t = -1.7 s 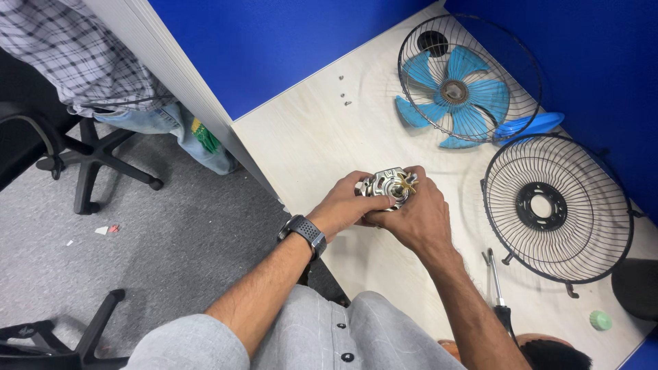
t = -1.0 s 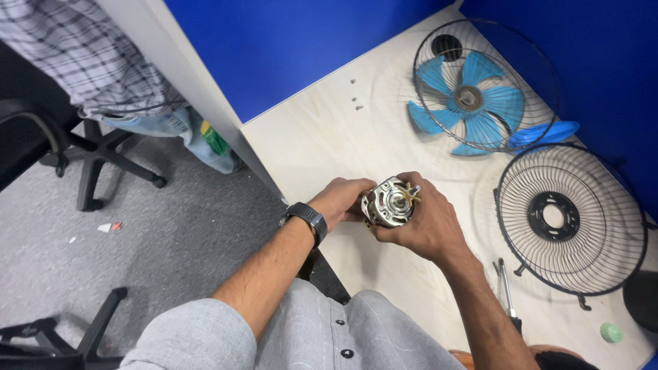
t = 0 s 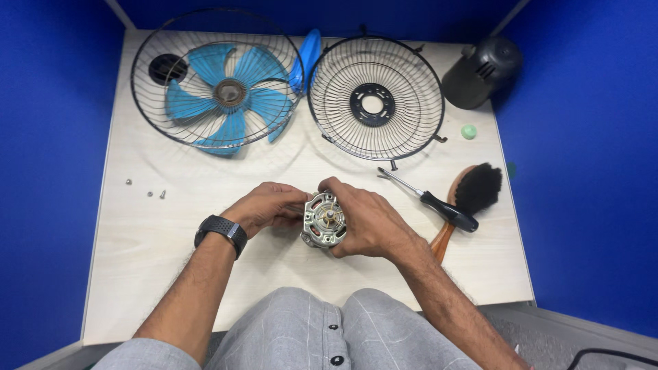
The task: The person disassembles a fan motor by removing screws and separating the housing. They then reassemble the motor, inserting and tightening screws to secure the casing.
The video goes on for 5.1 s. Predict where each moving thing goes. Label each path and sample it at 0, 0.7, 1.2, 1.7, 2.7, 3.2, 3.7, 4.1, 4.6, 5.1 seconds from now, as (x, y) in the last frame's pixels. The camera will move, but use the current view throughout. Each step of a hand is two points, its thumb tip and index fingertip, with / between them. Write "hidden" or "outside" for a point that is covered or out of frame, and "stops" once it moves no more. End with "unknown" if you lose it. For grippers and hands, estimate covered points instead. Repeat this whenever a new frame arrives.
metal fan motor: (324, 220) (321, 219) (315, 219) (314, 212) (308, 201) (307, 200) (300, 180) (300, 182) (299, 192) (302, 193)
long metal screw: (381, 176) (381, 176) (381, 176) (381, 176) (381, 176) (381, 176) (381, 176) (380, 172) (350, 190) hidden
left hand: (309, 196)/(310, 205) (302, 200)/(307, 202) (290, 205)/(296, 207) (296, 208)/(299, 216) (326, 242)/(293, 180) (327, 225)/(294, 173) (326, 200)/(282, 164) (325, 204)/(280, 166) (320, 217)/(283, 173) (317, 220)/(287, 171)
right hand: (331, 253)/(325, 195) (326, 248)/(316, 197) (327, 250)/(310, 195) (318, 244)/(314, 186) (320, 193)/(318, 199) (322, 179)/(307, 193) (365, 193)/(376, 177) (381, 194)/(388, 174) (355, 202)/(360, 181) (353, 207)/(357, 206)

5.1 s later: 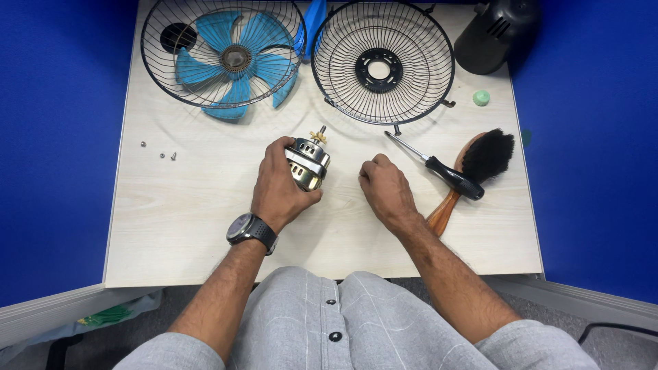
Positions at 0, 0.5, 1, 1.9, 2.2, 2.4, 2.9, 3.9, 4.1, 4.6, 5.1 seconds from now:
metal fan motor: (306, 163) (307, 155) (306, 145) (308, 167) (300, 176) (270, 178) stops
long metal screw: hidden hidden hidden (327, 185) (306, 201) (288, 208) (290, 206) hidden hidden hidden hidden
left hand: (321, 191)/(290, 139) (319, 181)/(281, 146) (323, 163)/(286, 122) (330, 191)/(289, 137) (311, 203)/(265, 156) (296, 208)/(259, 177) (278, 198)/(288, 202) (281, 196)/(289, 206) (279, 195)/(289, 204) (276, 194)/(288, 200) (277, 200)/(278, 204)
right hand: (360, 179)/(364, 179) (366, 188)/(369, 181) (366, 190)/(371, 185) (338, 184)/(335, 179) (316, 195)/(315, 191) (299, 205)/(301, 200) (304, 201)/(309, 197) (290, 197)/(299, 197) (290, 195)/(303, 194) (298, 200)/(303, 199) (332, 185)/(336, 177)

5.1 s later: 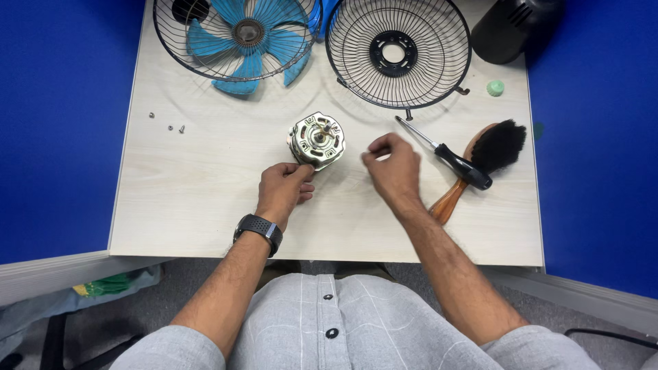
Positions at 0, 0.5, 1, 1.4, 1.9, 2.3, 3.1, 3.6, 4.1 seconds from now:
black-handled screwdriver: (441, 150) (443, 150) (408, 140) (413, 116) (393, 139) (352, 128) (338, 137) (329, 142) (335, 143)
left hand: (309, 168)/(308, 173) (298, 168)/(299, 169) (305, 164)/(303, 163) (308, 155)/(304, 155) (307, 158)/(304, 157) (306, 159)/(304, 158) (308, 162)/(307, 159) (311, 164)/(308, 162) (313, 164)/(310, 161)
right hand: (367, 157)/(372, 150) (453, 169)/(454, 159) (408, 165)/(409, 152) (426, 129)/(406, 127) (400, 110)/(411, 95) (365, 103)/(372, 90) (344, 127)/(344, 103) (344, 134)/(329, 92) (337, 146)/(333, 99)

